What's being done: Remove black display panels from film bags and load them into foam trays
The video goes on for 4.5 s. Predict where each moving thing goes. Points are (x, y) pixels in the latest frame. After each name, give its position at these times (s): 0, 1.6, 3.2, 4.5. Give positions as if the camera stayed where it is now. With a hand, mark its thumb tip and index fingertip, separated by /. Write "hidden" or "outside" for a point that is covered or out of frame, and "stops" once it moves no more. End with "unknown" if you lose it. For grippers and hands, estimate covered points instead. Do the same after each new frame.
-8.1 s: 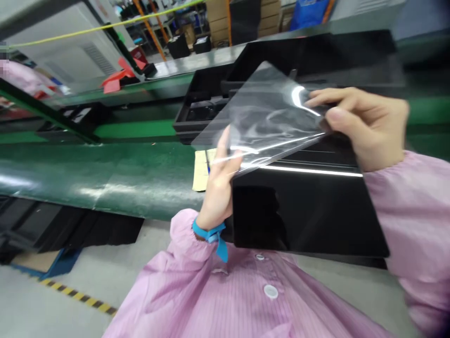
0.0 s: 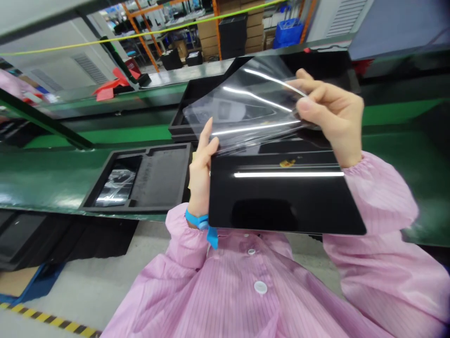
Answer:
black display panel with clear film: (281, 174) (161, 181) (161, 174) (161, 174)
black display panel with clear film: hidden (252, 179) (275, 187) (270, 171)
left hand: (217, 137)/(220, 119) (159, 164)/(157, 157) (232, 191)/(213, 148) (211, 140)/(209, 124)
right hand: (297, 103)/(305, 117) (233, 199)/(231, 191) (307, 200)/(276, 200) (284, 105)/(285, 120)

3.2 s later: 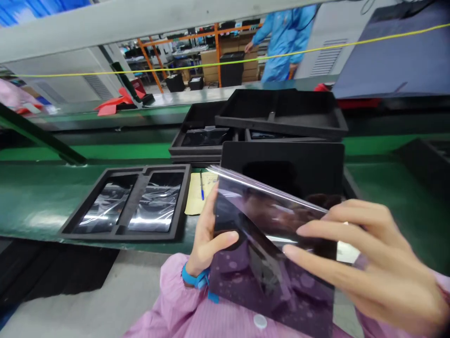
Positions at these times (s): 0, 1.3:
black display panel with clear film: (280, 221) (273, 201)
left hand: (239, 231)/(219, 182) (217, 173)/(215, 156)
right hand: (322, 250)/(290, 250) (291, 148)/(293, 162)

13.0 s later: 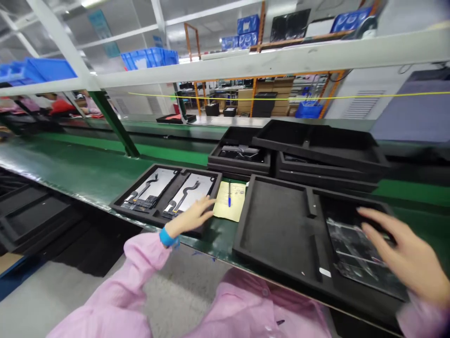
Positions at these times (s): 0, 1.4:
black two-slot foam tray: (315, 146) (168, 192)
left hand: (210, 211)/(215, 200) (153, 202)/(134, 201)
right hand: (357, 207)/(351, 197) (172, 226)/(175, 222)

